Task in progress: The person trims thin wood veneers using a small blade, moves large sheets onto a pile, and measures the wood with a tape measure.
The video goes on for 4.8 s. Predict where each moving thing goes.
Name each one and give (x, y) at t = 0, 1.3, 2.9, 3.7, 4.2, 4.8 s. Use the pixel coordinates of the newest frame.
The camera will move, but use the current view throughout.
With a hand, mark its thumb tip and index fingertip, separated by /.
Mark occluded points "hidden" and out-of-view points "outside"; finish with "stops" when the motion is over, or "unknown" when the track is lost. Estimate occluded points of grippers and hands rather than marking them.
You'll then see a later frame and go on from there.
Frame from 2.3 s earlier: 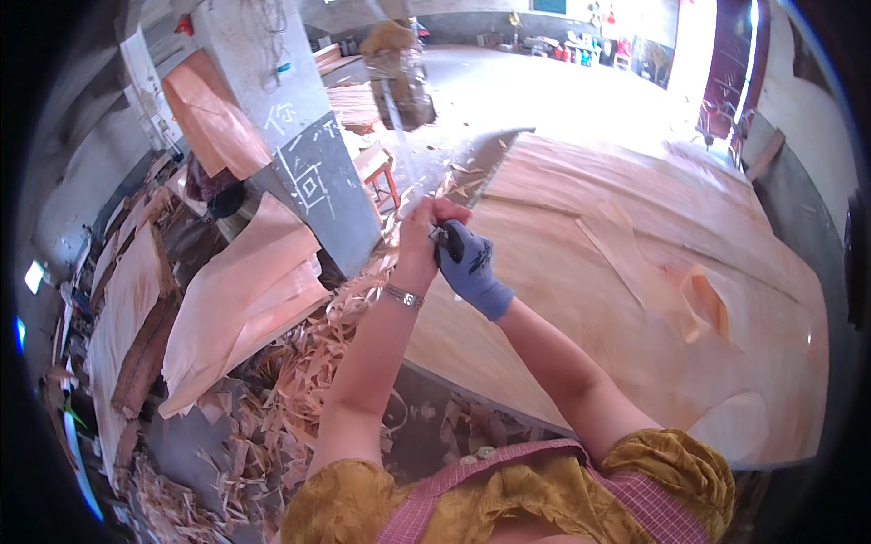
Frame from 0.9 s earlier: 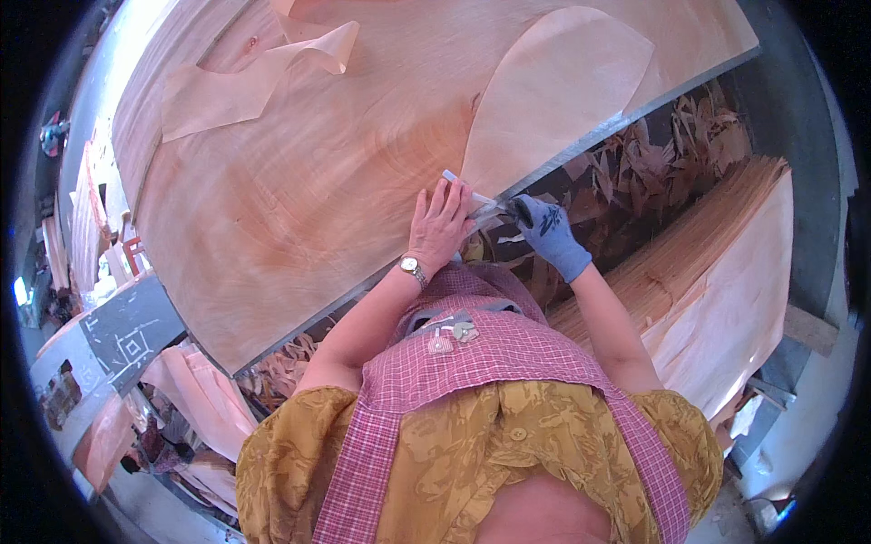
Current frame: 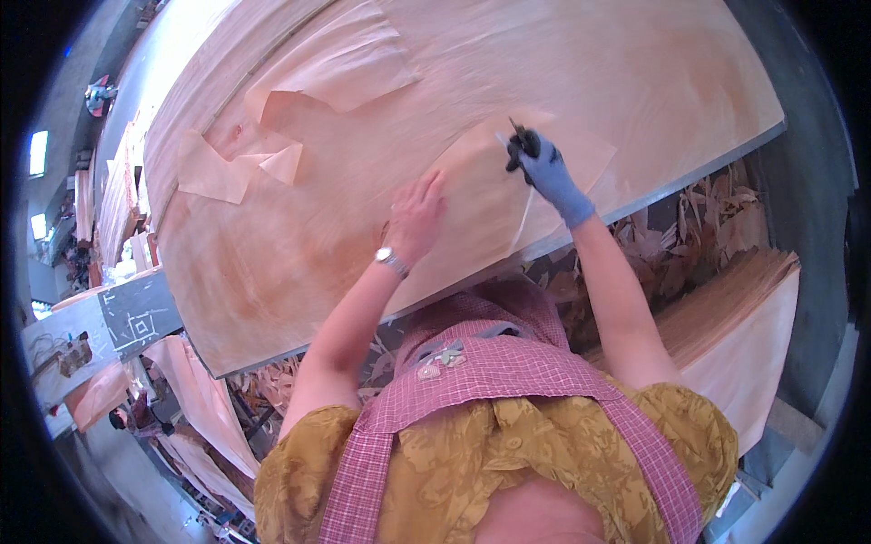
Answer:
small utility knife: (520, 133) (611, 164) (565, 197) hidden hidden hidden
large thin veneer sheet: (435, 122) (435, 122) (435, 122) (435, 122) (367, 178) (395, 180)
rounded veneer patch: (497, 204) (497, 204) (497, 204) (497, 204) (459, 236) (457, 238)
white tape strip: (523, 218) (596, 170) hidden (434, 315) (324, 300) (314, 324)
left hand: (440, 204)/(443, 172) (584, 190)/(591, 159) (578, 242)/(569, 203) (386, 185)/(357, 178) (283, 219)/(255, 219) (284, 232)/(256, 229)
right hand: (509, 144)/(515, 147) (605, 174)/(602, 175) (574, 204)/(576, 195) (439, 286)/(432, 254) (445, 104)/(440, 82) (441, 113)/(437, 87)

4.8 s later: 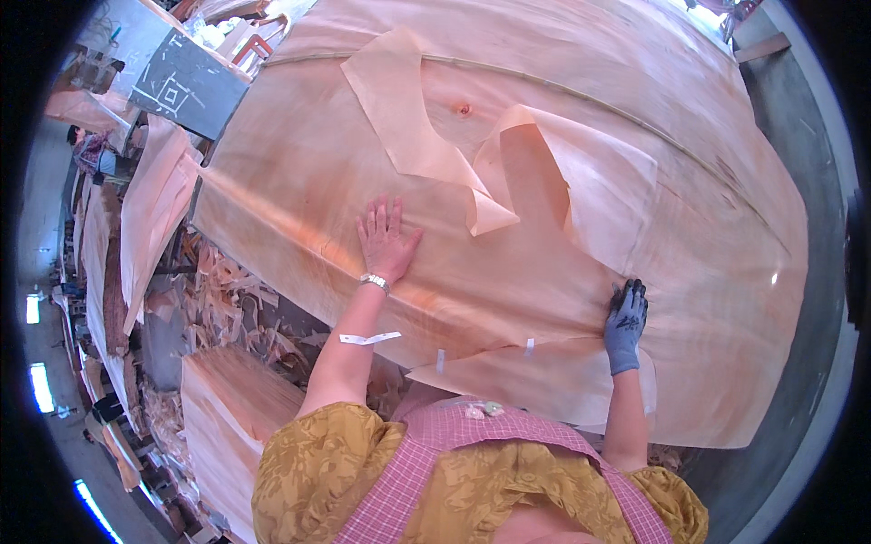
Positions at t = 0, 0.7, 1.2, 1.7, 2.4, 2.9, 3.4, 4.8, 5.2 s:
small utility knife: hidden hidden hidden (644, 161) (430, 138) (460, 111) (451, 128) (440, 122) (445, 123)
large thin veneer sheet: (510, 265) (488, 246) (465, 197) stops
rounded veneer patch: (538, 384) (556, 360) (588, 352) (588, 352) hidden hidden hidden hidden hidden
long irregular veneer offcut: (510, 163) (474, 165) (467, 197) (439, 116) (408, 120) (411, 220) stops
white tape strip: (369, 337) (343, 351) (309, 234) (341, 180) (365, 239) (377, 240) (378, 239) (348, 240) (363, 240)
small veneer patch: hidden hidden hidden hidden hidden hidden hidden (423, 118) (438, 130)
left hand: (419, 232)/(397, 199) (381, 232)/(364, 205) (386, 155)/(390, 149) (404, 123)/(407, 122) (412, 125)/(408, 123) (426, 133)/(407, 119) (424, 132)/(406, 117) (420, 136)/(426, 127) (425, 139)/(430, 137)
right hand: (617, 298)/(634, 280) (605, 264)/(619, 247) (681, 201)/(680, 191) (640, 165)/(651, 149) (441, 147)/(448, 143) (472, 116)/(472, 114) (468, 133)/(465, 130) (445, 125)/(444, 125) (413, 173)/(400, 170)

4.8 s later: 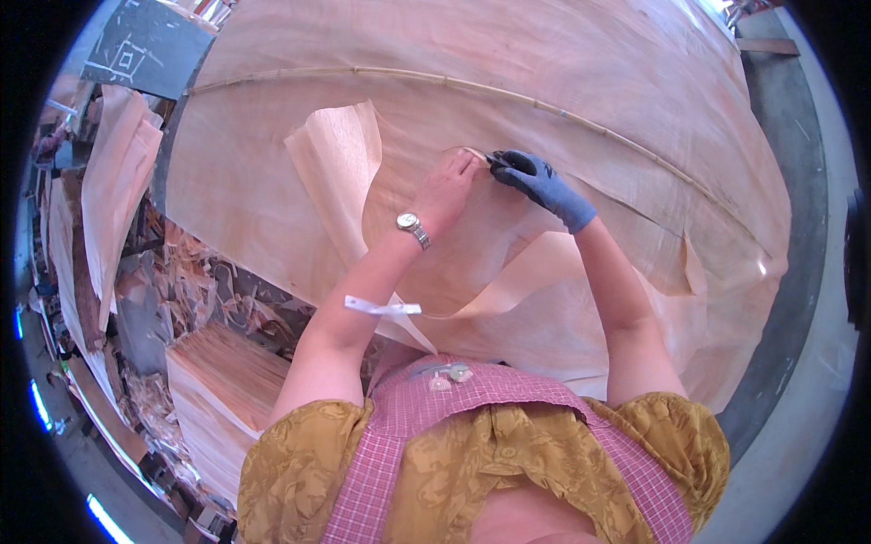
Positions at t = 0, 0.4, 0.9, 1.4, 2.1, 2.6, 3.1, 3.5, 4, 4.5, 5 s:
small utility knife: (493, 160) (497, 161) (502, 162) (507, 163) (501, 169) (489, 172) (522, 170) (504, 174) (632, 185) (628, 193) (651, 297)
long irregular veneer offcut: (470, 302) (470, 302) (470, 302) (470, 302) (470, 302) (470, 302) (470, 302) (470, 302) (470, 302) (470, 302) (507, 287)
white tape strip: (381, 309) (391, 293) (462, 202) (476, 161) (473, 160) (466, 162) (494, 163) (554, 175) (611, 190) (615, 198) (618, 206)
left hand: (468, 178)/(475, 166) (467, 172)/(472, 167) (464, 180)/(475, 168) (455, 171)/(472, 146) (453, 166)/(469, 146) (453, 162)/(470, 145) (456, 161)/(469, 145) (459, 185)/(488, 166) (462, 185)/(488, 165) (524, 206)/(535, 176) (415, 328)/(446, 288)
right hand: (501, 170)/(495, 162) (467, 250)/(450, 242) (485, 227)/(480, 219) (485, 164)/(480, 170) (479, 172)/(477, 172) (468, 172)/(463, 173) (497, 175)/(492, 180) (488, 179)/(485, 181) (613, 186)/(612, 193) (609, 193)/(610, 200) (643, 298)/(658, 292)

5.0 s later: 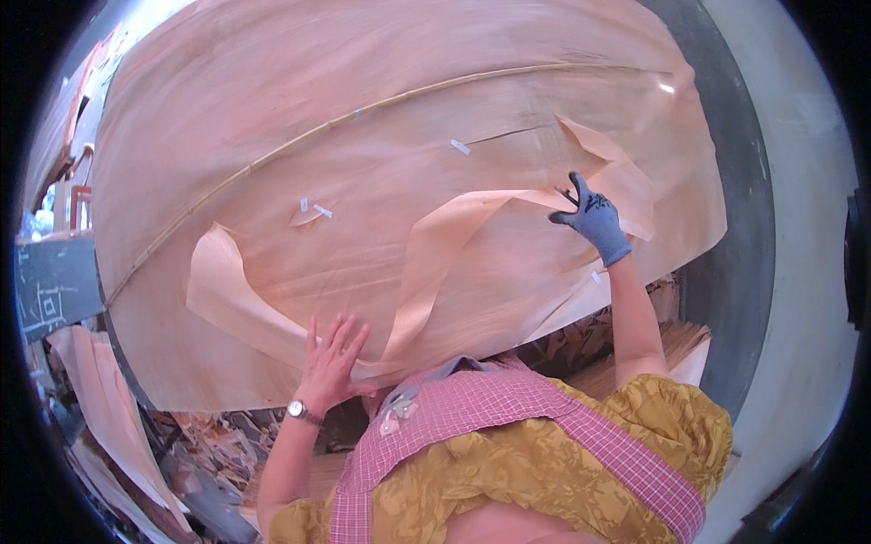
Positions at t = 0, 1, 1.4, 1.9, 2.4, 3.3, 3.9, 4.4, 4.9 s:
small utility knife: (568, 197) (536, 116) (643, 192) hidden hidden hidden hidden hidden (598, 129)
large thin veneer sheet: (408, 204) (408, 204) (456, 200) (476, 182) (483, 189) (497, 215) (481, 224) (486, 218) (475, 193)
rounded veneer patch: (565, 310) (571, 310) (573, 310) (597, 296) (580, 312) (528, 322) (525, 328) (531, 328) (558, 323)
long irregular veneer offcut: (415, 292) (281, 2) (320, 65) stops
long bamboo stick: (361, 112) (361, 112) (412, 62) (435, 89) (455, 102) (363, 126) (363, 126) (363, 126) (455, 103)
left hand: (371, 375)/(367, 328) (360, 100)/(361, 71) (349, 98)/(339, 90) (353, 132)/(346, 104) (358, 156)/(355, 138) (326, 365)/(341, 369) (332, 384)/(336, 387) (334, 388)/(339, 390) (343, 387)/(349, 385)
right hand: (559, 204)/(572, 187) (546, 122)/(546, 118) (644, 194)/(650, 190) (641, 212)/(648, 207) (660, 248)/(665, 246) (663, 274)/(669, 269) (658, 263)/(665, 253) (665, 252)/(671, 241) (609, 133)/(608, 118)

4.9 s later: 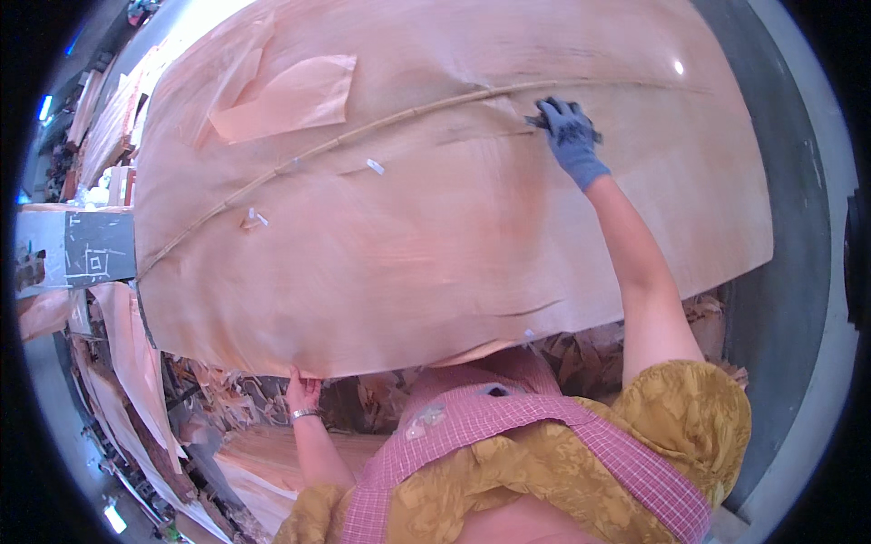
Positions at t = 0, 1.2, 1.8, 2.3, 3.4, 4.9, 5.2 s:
small utility knife: (538, 121) (559, 204) (580, 225) (352, 168) (354, 192) hidden hidden
large thin veneer sheet: (449, 204) (433, 202) (410, 179) (302, 210) (269, 224) (417, 200) (426, 160)
long bamboo stick: (401, 116) (421, 213) (372, 243) (279, 195) (247, 223) (414, 152) (415, 169)
left hand: (290, 363)/(299, 364) (295, 364)/(302, 365) (303, 379)/(314, 377) (237, 360)/(254, 350) (221, 370)/(226, 370) (258, 266)/(235, 254) (268, 276)/(243, 262)
right hand: (554, 124)/(548, 107) (563, 200)/(563, 188) (581, 218)/(580, 204) (356, 168)/(358, 159) (351, 192)/(354, 180) (559, 124)/(555, 113) (586, 142)/(584, 131)

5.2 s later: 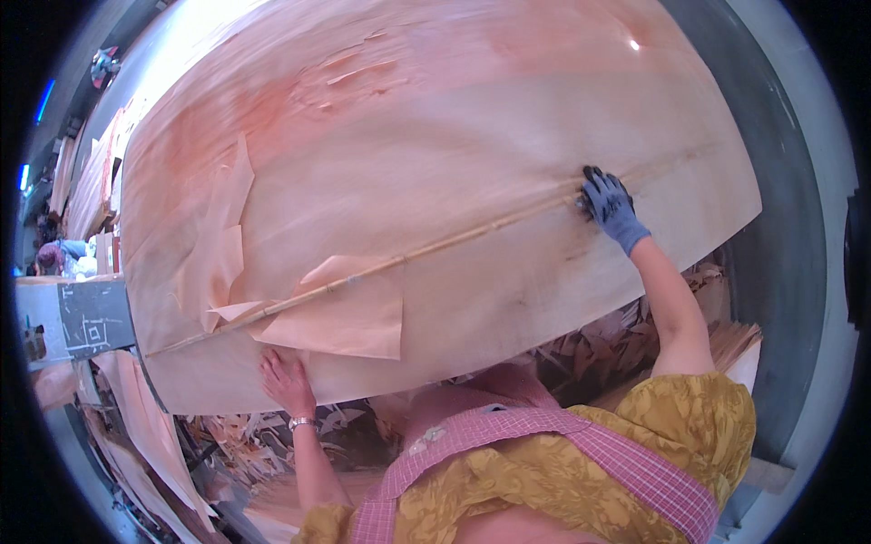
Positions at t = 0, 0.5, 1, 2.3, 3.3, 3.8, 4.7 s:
small utility knife: hidden (585, 188) hidden hidden (447, 90) (467, 72) (451, 98)
large thin veneer sheet: (442, 245) (421, 196) (371, 256) (368, 171) stops
long irregular veneer offcut: (286, 306) (286, 306) (274, 323) (316, 193) (390, 122) (416, 134) (378, 110)
long bamboo stick: (429, 249) (433, 246) (348, 189) (554, 27) stops
left hand: (298, 363)/(269, 353) (302, 371)/(274, 358) (285, 315)/(256, 329) (436, 258)/(455, 236) (351, 157)/(334, 136) (371, 138)/(350, 106) (377, 154)/(345, 122)
right hand: (586, 197)/(583, 186) (592, 180)/(587, 167) (556, 125)/(553, 116) (467, 180)/(457, 177) (458, 93)/(449, 76) (472, 81)/(477, 75) (454, 98)/(443, 73)

